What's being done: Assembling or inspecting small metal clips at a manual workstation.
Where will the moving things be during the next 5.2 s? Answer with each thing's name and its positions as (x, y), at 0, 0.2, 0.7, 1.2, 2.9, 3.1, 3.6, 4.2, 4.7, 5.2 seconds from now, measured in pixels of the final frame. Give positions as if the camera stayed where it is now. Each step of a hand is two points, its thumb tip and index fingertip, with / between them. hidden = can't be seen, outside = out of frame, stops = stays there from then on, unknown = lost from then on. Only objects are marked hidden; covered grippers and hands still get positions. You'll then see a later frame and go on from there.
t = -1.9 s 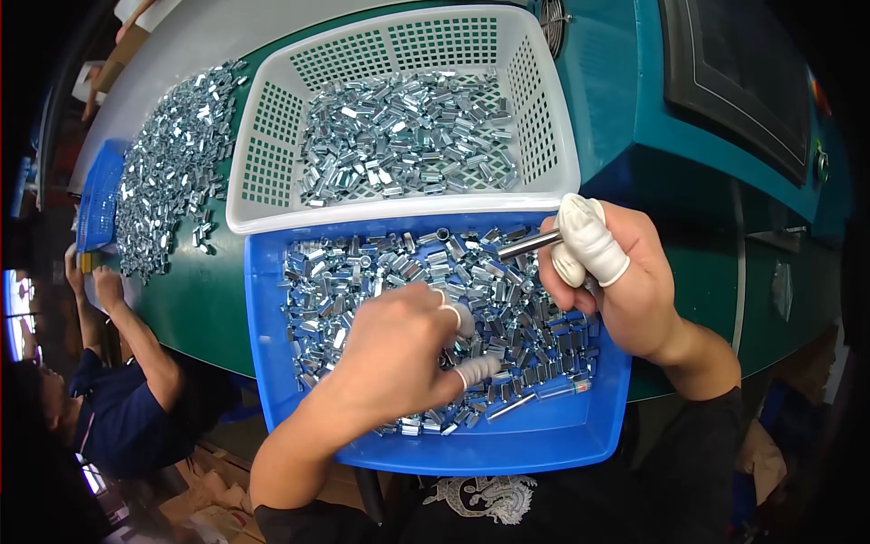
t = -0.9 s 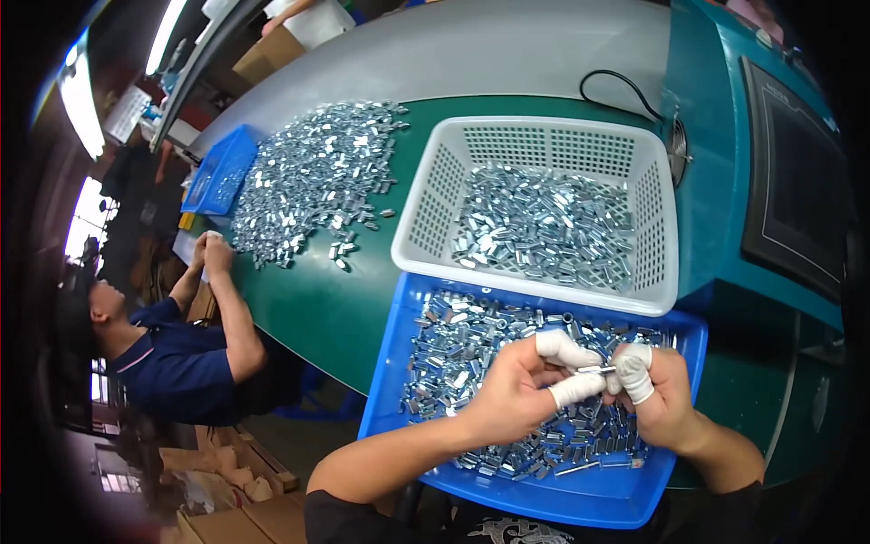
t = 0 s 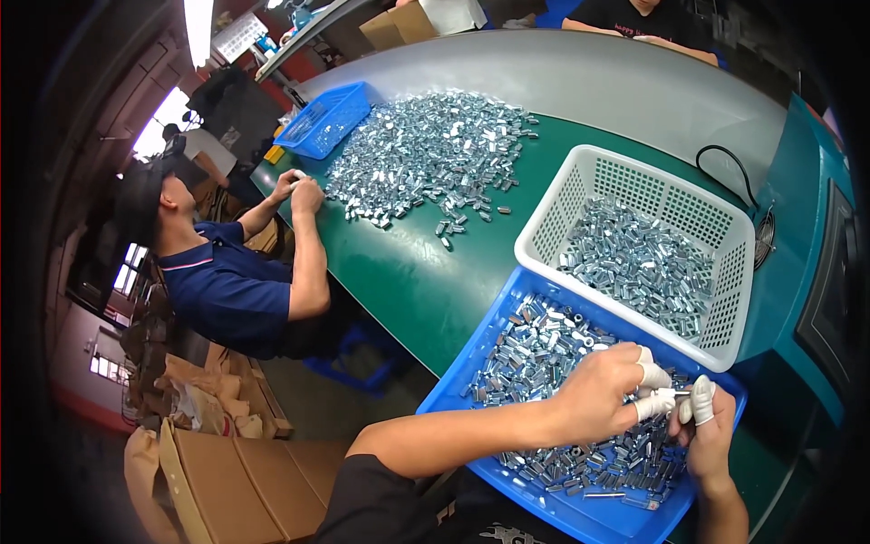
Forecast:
steel gauge rod: (682, 393) (699, 376) (689, 384) (684, 377) (696, 381) (693, 384) (709, 366) (693, 379) (684, 373) (682, 382)
left hand: (663, 402)/(664, 383) (652, 329)/(653, 304) (626, 439)/(630, 414) (618, 424)/(631, 405) (678, 396)/(667, 384) (676, 380)/(656, 395) (654, 300)/(653, 283) (644, 437)/(641, 419) (644, 403)/(655, 388) (655, 383)/(664, 366)
right hand: (703, 379)/(685, 417) (725, 364)/(700, 401) (713, 374)/(692, 414) (711, 367)/(689, 408) (718, 369)/(696, 393) (714, 376)/(691, 391) (734, 360)/(710, 378) (719, 368)/(696, 407) (709, 368)/(686, 400) (703, 377)/(680, 410)

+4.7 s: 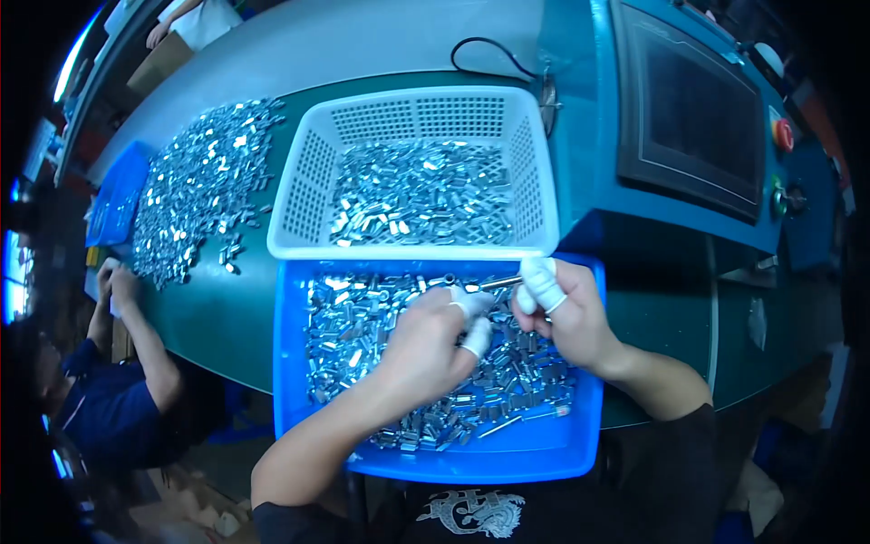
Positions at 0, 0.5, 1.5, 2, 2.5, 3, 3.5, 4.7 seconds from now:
steel gauge rod: (502, 283) (502, 294) (501, 313) (509, 292) (513, 284) (512, 290) (513, 290) (501, 304)
silver hex sleeve nut: hidden (472, 299) (490, 319) (473, 293) hidden hidden hidden hidden
left hand: (483, 328)/(487, 307) (471, 309)/(476, 285) (495, 333)/(486, 310) (472, 303)/(463, 281) (499, 349)/(484, 328) (469, 345)/(466, 329) (492, 322)/(481, 315) (480, 322)/(483, 300)
right hand: (530, 264)/(523, 307) (525, 279)/(521, 322) (508, 280)/(508, 341) (531, 262)/(534, 320) (537, 257)/(532, 309) (533, 261)/(533, 313) (536, 264)/(536, 311) (517, 286)/(519, 328)

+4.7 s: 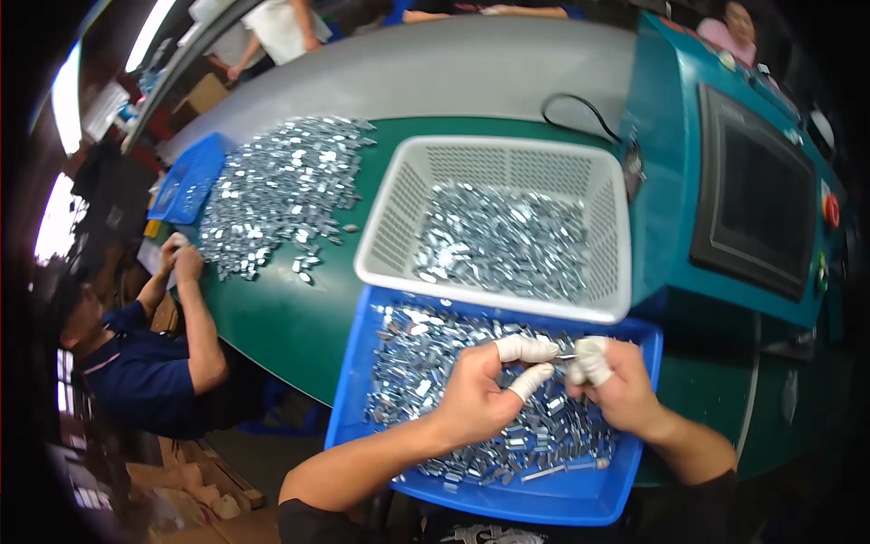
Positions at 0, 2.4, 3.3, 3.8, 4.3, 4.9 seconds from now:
steel gauge rod: (567, 356) hidden hidden (588, 361) (571, 376) (573, 335)
silver hex sleeve nut: hidden hidden hidden (568, 364) (563, 379) (515, 301)
left hand: (545, 370)/(551, 350) (606, 310)/(589, 288) (598, 360)/(589, 337) (567, 373)/(566, 364) (576, 391)/(566, 370) (526, 318)/(522, 293)
right hand: (584, 342)/(579, 380) (622, 291)/(609, 319) (606, 299)/(599, 335) (600, 343)/(594, 386) (576, 349)/(557, 402) (600, 312)/(589, 362)

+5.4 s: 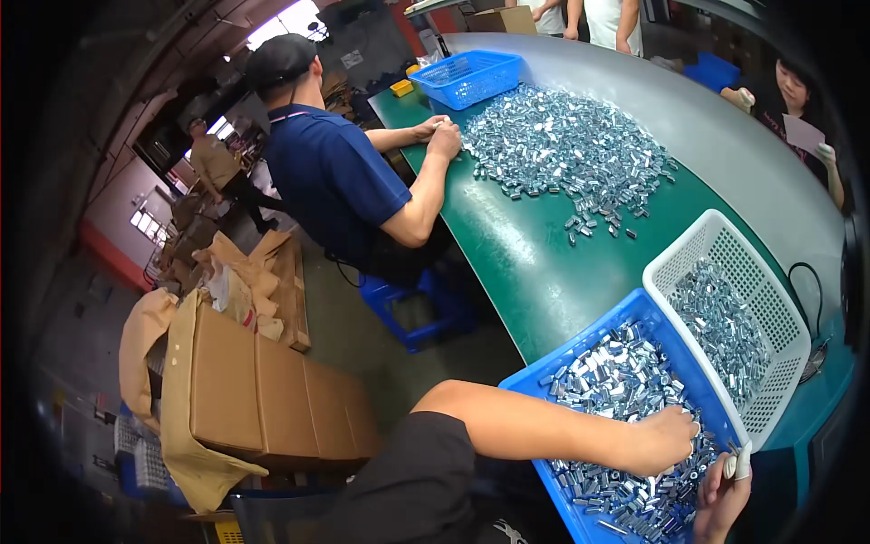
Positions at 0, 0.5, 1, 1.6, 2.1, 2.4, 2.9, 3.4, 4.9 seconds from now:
steel gauge rod: (733, 447) (730, 449) (729, 449) (720, 457) (712, 460) (712, 460) (715, 463) hidden (728, 442)
left hand: (667, 461)/(668, 454) (653, 463)/(660, 459) (698, 455)/(695, 441) (712, 451)/(709, 447) (697, 464)/(701, 451) (697, 462)/(704, 450) (692, 457)/(715, 451) (697, 461)/(722, 447) (674, 442)/(674, 428)
right hand: (748, 446)/(732, 474) (752, 448)/(728, 455) (748, 452)/(725, 457) (740, 456)/(713, 474) (729, 458)/(705, 476) (730, 457)/(703, 485) (732, 455)/(696, 488) (732, 448)/(697, 480) (750, 442)/(715, 481)

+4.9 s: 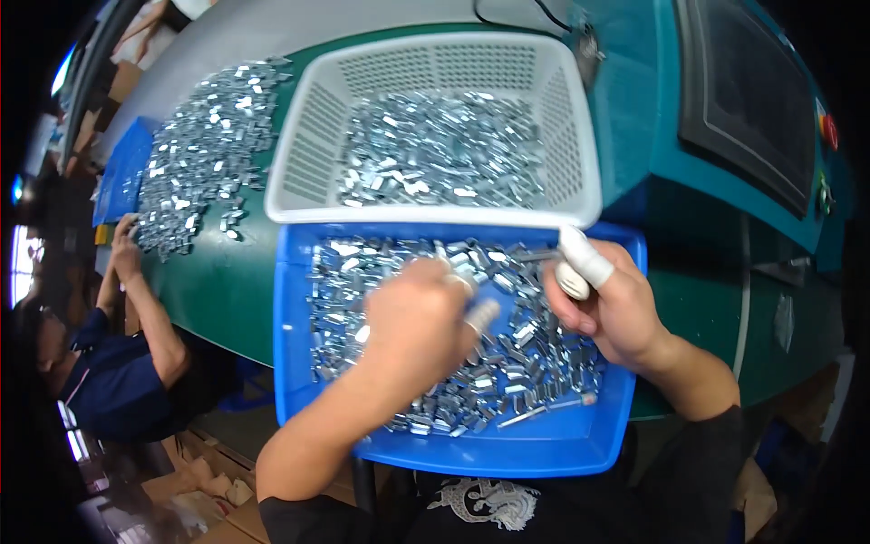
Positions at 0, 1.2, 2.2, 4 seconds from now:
steel gauge rod: (541, 256) (543, 286) (541, 299) (531, 288)
silver hex sleeve nut: hidden (516, 292) (528, 310) hidden
left hand: (484, 305)/(466, 295) (526, 308)/(524, 291) (541, 327)/(538, 294) (492, 312)/(493, 285)
right hand: (576, 226)/(575, 306) (562, 270)/(559, 319) (543, 263)/(512, 325) (557, 269)/(555, 317)

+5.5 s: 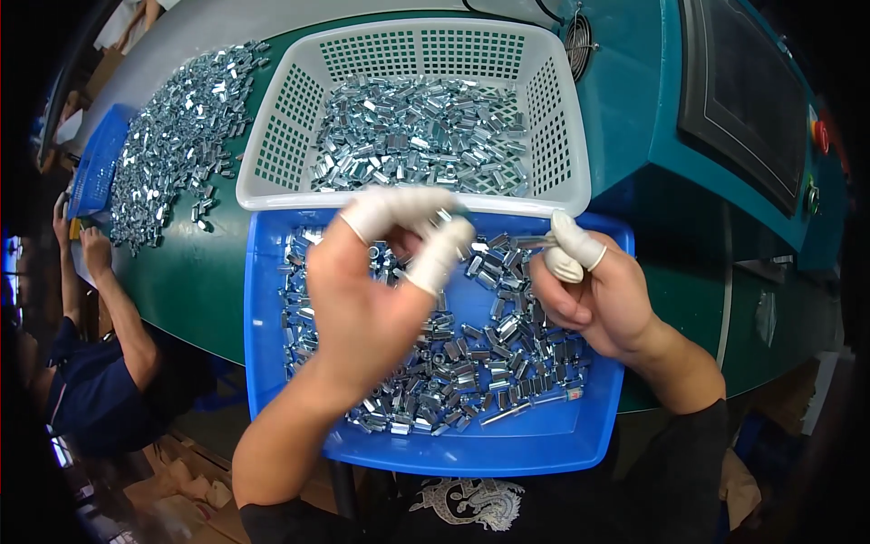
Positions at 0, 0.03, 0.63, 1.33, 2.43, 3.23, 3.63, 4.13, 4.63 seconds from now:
steel gauge rod: (536, 242) (538, 241) (531, 253) (521, 273) (525, 266) (543, 236) (548, 235) (539, 247) (516, 280)
silver hex sleeve nut: (446, 218) (435, 192) hidden hidden hidden hidden hidden hidden hidden
silver hex sleeve nut: hidden hidden hidden (485, 278) (494, 275) (487, 241) hidden hidden hidden
silver hex sleeve nut: hidden hidden hidden hidden hidden hidden hidden (468, 244) (477, 287)
left hand: (471, 255)/(465, 212) (444, 228)/(433, 181) (467, 284)/(461, 272) (474, 298)/(484, 265) (508, 305)/(483, 283) (475, 249)/(472, 218) (461, 263)/(461, 237) (469, 261)/(470, 234) (485, 304)/(485, 273)
right hand: (559, 218)/(561, 293) (563, 216)/(558, 286) (565, 221)/(555, 292) (552, 249)/(547, 307) (563, 229)/(551, 305) (571, 216)/(552, 265) (585, 208)/(560, 263) (576, 221)/(559, 285) (537, 260)/(540, 315)

